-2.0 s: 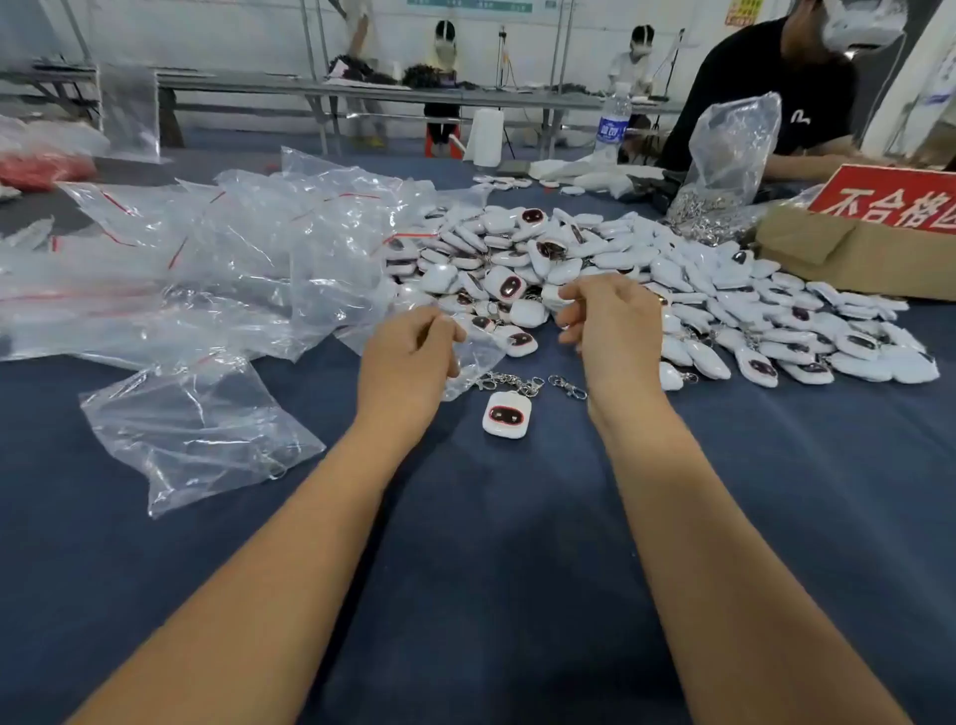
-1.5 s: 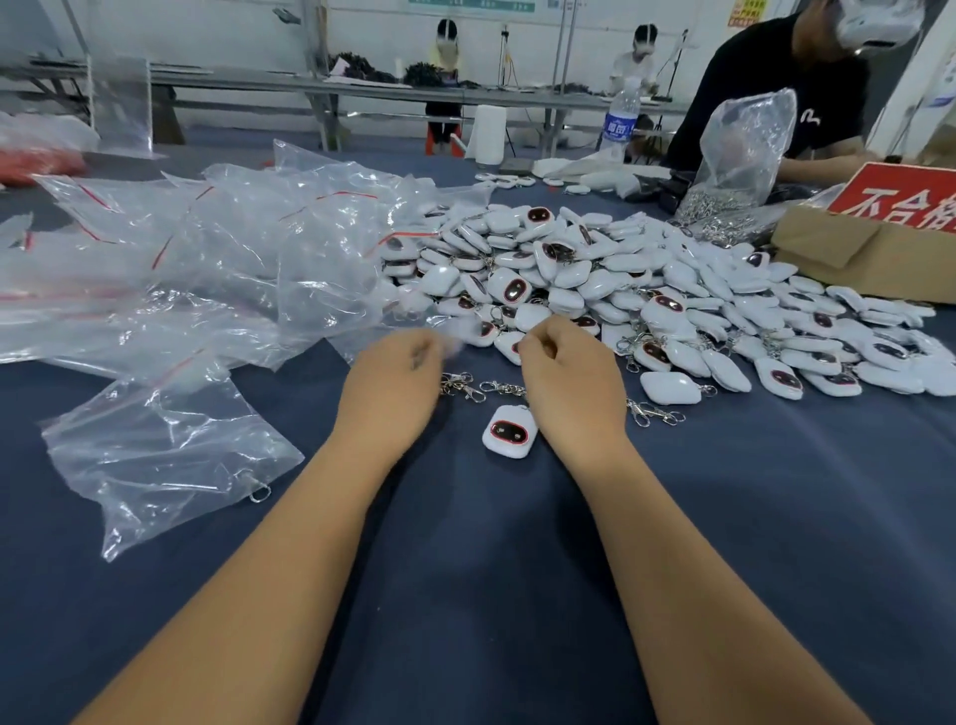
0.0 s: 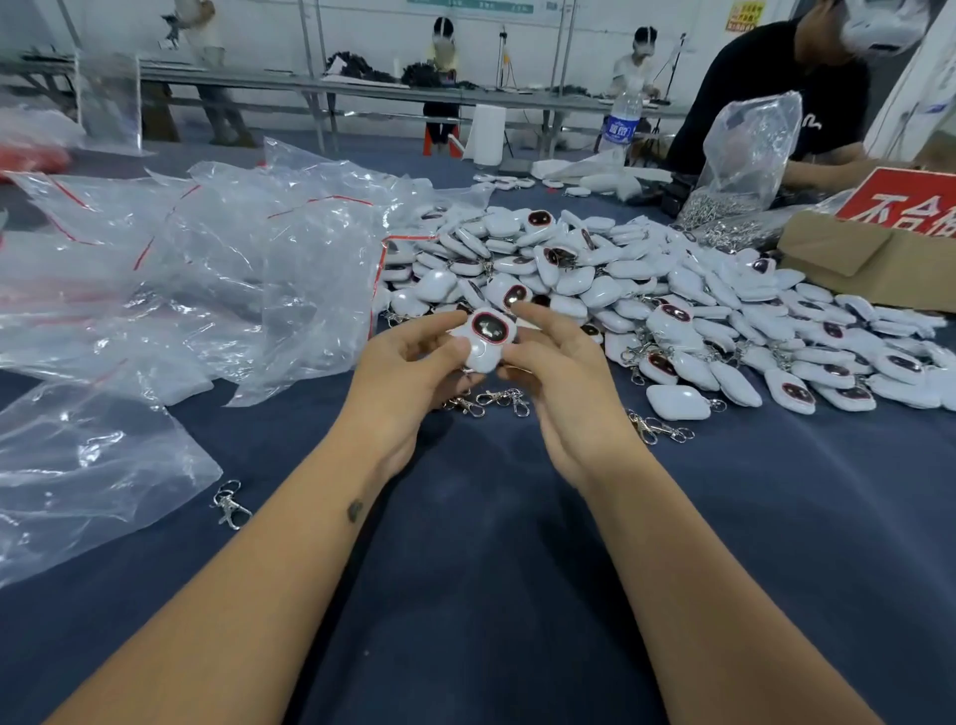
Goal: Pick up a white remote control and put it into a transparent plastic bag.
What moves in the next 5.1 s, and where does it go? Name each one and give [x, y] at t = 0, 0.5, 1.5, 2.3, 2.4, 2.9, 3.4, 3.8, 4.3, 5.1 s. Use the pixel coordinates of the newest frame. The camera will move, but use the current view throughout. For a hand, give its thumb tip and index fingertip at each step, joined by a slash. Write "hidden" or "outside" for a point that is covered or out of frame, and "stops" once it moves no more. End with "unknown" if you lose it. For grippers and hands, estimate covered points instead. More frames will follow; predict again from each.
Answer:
transparent zip bag with red seal: [317, 317] [317, 317] [317, 317] [317, 317] [317, 317] [317, 317] [317, 317] [365, 325] [447, 316] [459, 313]
white keychain remote control: [484, 338] [488, 343] [485, 357] [485, 348] [487, 347] [488, 352] [528, 335] [539, 336] [518, 350] [570, 324]
left hand: [463, 343]/[469, 318] [476, 339]/[488, 327] [473, 351]/[481, 346] [476, 344]/[478, 337] [479, 343]/[481, 336] [479, 356]/[484, 346] [451, 333]/[480, 308] [382, 351]/[376, 329] [442, 351]/[485, 282] [411, 315]/[400, 292]
right hand: [494, 352]/[501, 307] [498, 341]/[484, 327] [501, 345]/[486, 340] [478, 366]/[466, 351] [477, 360]/[465, 354] [486, 368]/[475, 356] [522, 338]/[509, 334] [499, 352]/[532, 353] [482, 350]/[491, 370] [513, 331]/[525, 336]

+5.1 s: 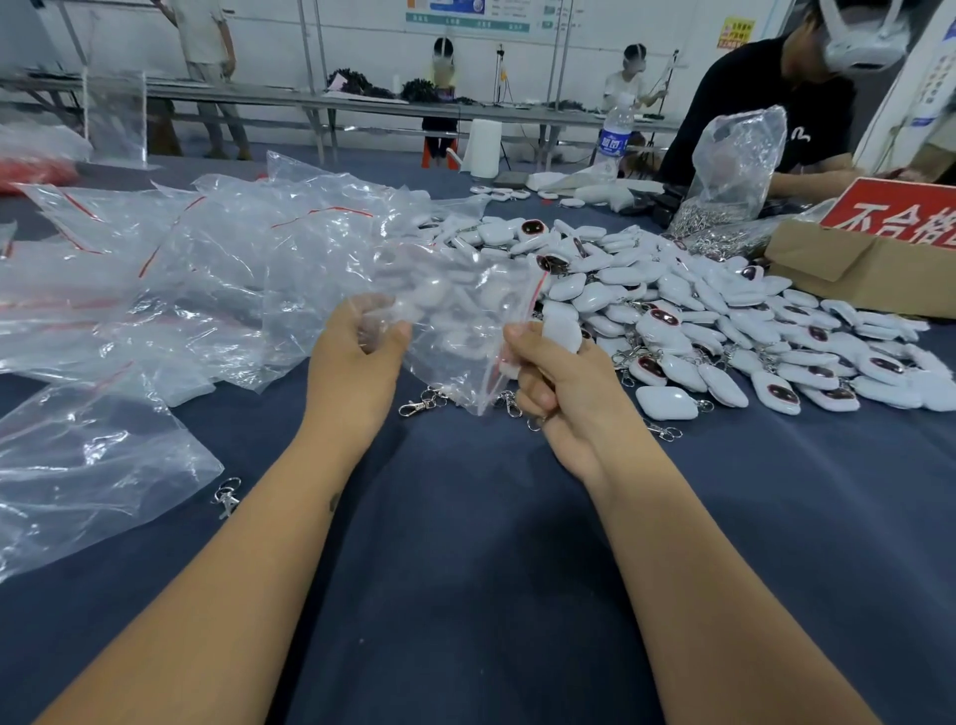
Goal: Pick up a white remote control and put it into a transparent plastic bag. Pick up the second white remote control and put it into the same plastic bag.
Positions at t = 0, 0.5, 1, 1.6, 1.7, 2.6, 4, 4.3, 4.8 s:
transparent zip bag with red seal: [453, 317] [448, 328] [446, 342] [503, 370] [495, 352] [456, 361] [307, 381] [284, 385] [304, 377]
white keychain remote control: [560, 327] [538, 337] [535, 345] [554, 343] [561, 343] [491, 364] [307, 396] [288, 398] [304, 398]
white keychain remote control: hidden hidden hidden hidden hidden hidden [510, 362] [521, 370] [493, 338]
left hand: [407, 319]/[396, 298] [413, 331]/[400, 292] [438, 350]/[402, 283] [521, 346]/[521, 350] [471, 325]/[487, 336] [436, 332]/[448, 348] [419, 330]/[438, 358] [410, 343]/[401, 314] [483, 344]/[492, 313]
right hand: [505, 334]/[517, 339] [490, 348]/[497, 348] [478, 361]/[483, 359] [505, 349]/[512, 364] [515, 341]/[532, 364] [488, 364]/[484, 343] [538, 348]/[512, 323] [522, 371]/[507, 355] [485, 346]/[487, 325]

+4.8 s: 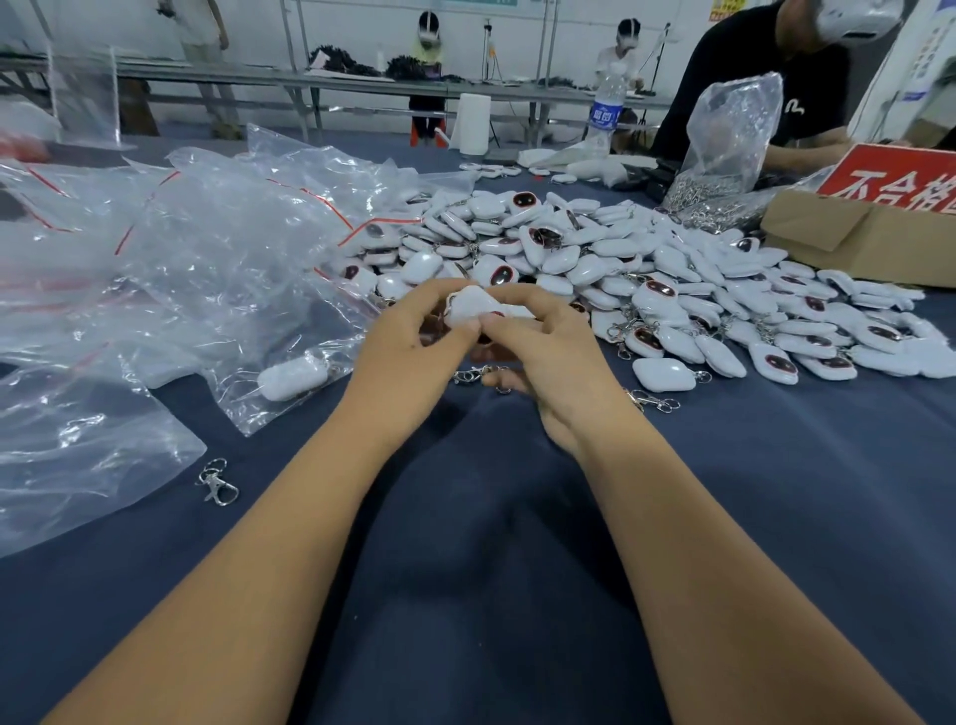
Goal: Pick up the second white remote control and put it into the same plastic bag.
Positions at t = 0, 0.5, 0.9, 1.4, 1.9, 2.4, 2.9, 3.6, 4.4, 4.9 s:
transparent zip bag with red seal: [288, 356] [288, 356] [288, 356] [288, 356] [288, 356] [288, 356] [288, 356] [287, 350] [340, 316] [380, 312]
white keychain remote control: [485, 309] [475, 326] [466, 334] [474, 334] [477, 330] [474, 333] [474, 324] [508, 305] [459, 304] [397, 332]
left hand: [476, 316]/[484, 284] [464, 318]/[474, 310] [455, 325]/[468, 314] [465, 325]/[469, 311] [467, 327]/[475, 306] [464, 330]/[474, 312] [459, 315]/[471, 307] [408, 319]/[352, 284] [409, 296]/[429, 294] [341, 273]/[358, 272]
right hand: [477, 319]/[479, 296] [485, 318]/[469, 301] [478, 333]/[459, 315] [483, 336]/[465, 319] [483, 334]/[472, 313] [480, 334]/[471, 317] [464, 345]/[462, 317] [501, 319]/[504, 299] [434, 321]/[444, 311] [444, 325]/[444, 318]

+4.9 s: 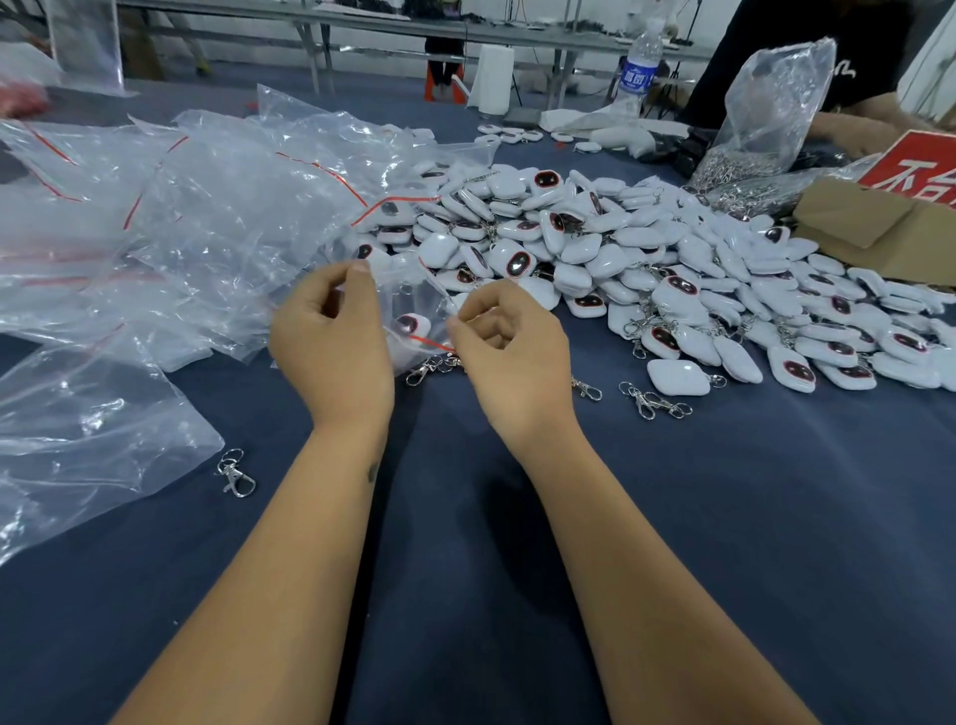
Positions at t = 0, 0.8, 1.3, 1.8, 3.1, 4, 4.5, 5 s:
transparent zip bag with red seal: [396, 311] [278, 340] [302, 334] stops
white keychain remote control: [411, 326] [356, 334] [321, 339] stops
white keychain remote control: [473, 308] [473, 308] [501, 331] [491, 310] [495, 323] [489, 327] [494, 316] [510, 308]
left hand: [356, 266]/[374, 267] [397, 315]/[398, 277] [475, 307]/[466, 276] [489, 320]/[494, 295] [486, 319]/[498, 306] [482, 319]/[490, 310] [485, 312]/[493, 298] [505, 313]/[518, 295]
right hand: [459, 323]/[460, 318] [516, 336]/[510, 308] [493, 326]/[503, 310] [493, 344]/[492, 287] [500, 321]/[491, 311] [493, 327]/[480, 315] [487, 342]/[482, 307] [496, 331]/[499, 301]

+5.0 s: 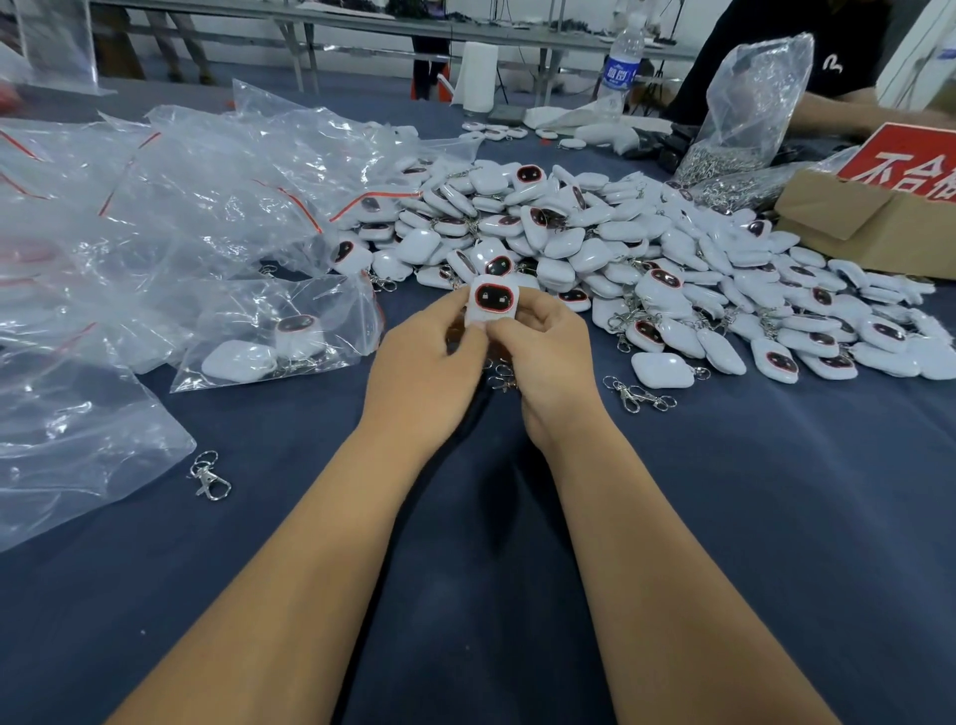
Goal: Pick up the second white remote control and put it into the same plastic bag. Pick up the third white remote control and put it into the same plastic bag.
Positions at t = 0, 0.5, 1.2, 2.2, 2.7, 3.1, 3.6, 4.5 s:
transparent zip bag with red seal: [278, 332] [277, 334] [322, 334] [419, 326] [430, 327] [453, 295] [265, 335] [283, 342]
white keychain remote control: [239, 360] [239, 360] [311, 367] hidden hidden hidden hidden [229, 381]
white keychain remote control: [299, 336] [299, 336] hidden hidden [419, 341] hidden hidden [243, 332]
white keychain remote control: [491, 302] [507, 304] [481, 288] [461, 304] [458, 313] hidden hidden hidden
left hand: [486, 307]/[500, 289] [381, 342]/[370, 296] [430, 295]/[425, 263] [407, 275]/[416, 254] [384, 289]/[389, 258] [462, 304]/[481, 313] [321, 301]/[292, 212] [457, 311]/[468, 287]
right hand: [478, 326]/[480, 295] [487, 320]/[504, 296] [461, 300]/[480, 287] [427, 330]/[446, 301] [500, 327]/[487, 257] [490, 254]/[469, 251] [620, 327]/[661, 298] [521, 308]/[537, 252]

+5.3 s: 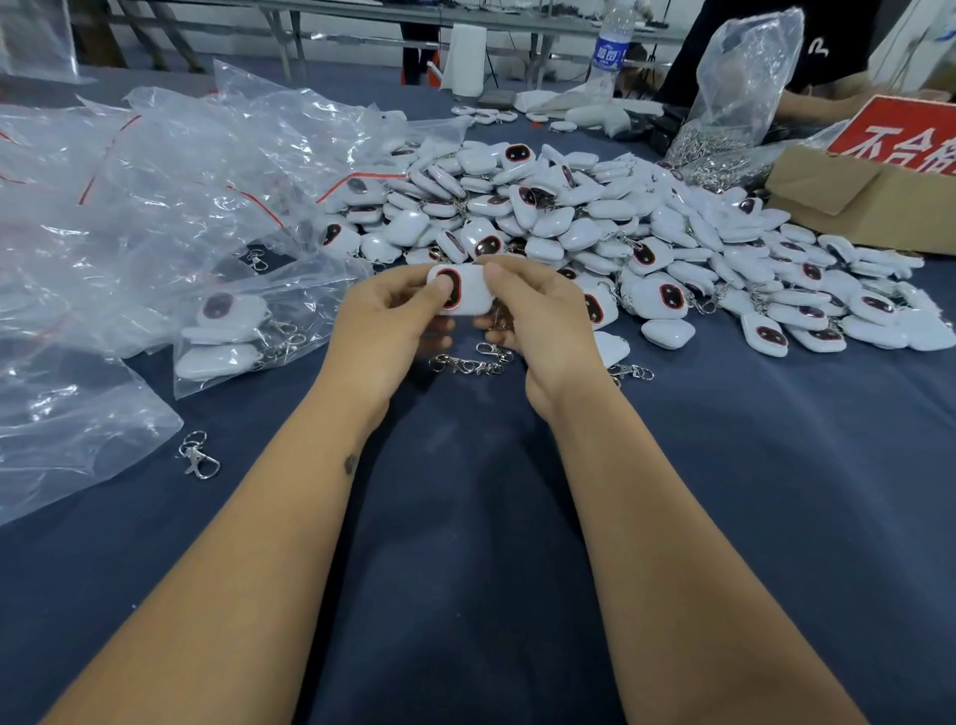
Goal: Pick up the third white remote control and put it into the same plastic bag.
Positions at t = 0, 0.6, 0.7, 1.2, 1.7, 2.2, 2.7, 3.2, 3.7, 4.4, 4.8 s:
transparent zip bag with red seal: [269, 321] [269, 321] [269, 321] [269, 321] [269, 321] [269, 321] [267, 325] [301, 314] [297, 317] [337, 321] [287, 330]
white keychain remote control: [215, 362] [215, 362] [215, 362] [215, 362] [215, 362] [215, 362] [215, 362] [257, 348] [266, 349] [286, 351] [236, 356]
white keychain remote control: [230, 311] [230, 311] [230, 311] [230, 311] [230, 311] [230, 311] [230, 311] [274, 318] [279, 317] [304, 323] [253, 325]
white keychain remote control: [460, 288] [458, 301] [457, 302] [453, 304] [454, 296] [459, 292] [487, 273] [498, 256] [433, 295] hidden hidden
left hand: [442, 281]/[457, 274] [447, 296]/[465, 285] [446, 299]/[463, 286] [442, 298]/[457, 287] [449, 291]/[459, 278] [445, 297]/[457, 282] [398, 314]/[358, 270] [404, 283]/[409, 266] [394, 268]/[411, 247] [458, 298]/[455, 269] [358, 335]/[386, 314]
right hand: [484, 271]/[473, 268] [462, 294]/[450, 302] [461, 296]/[449, 304] [454, 295]/[441, 307] [449, 316]/[442, 292] [451, 318]/[446, 295] [484, 295]/[487, 274] [468, 267]/[490, 245] [406, 309]/[417, 300] [482, 304]/[471, 276] [558, 324]/[572, 276]

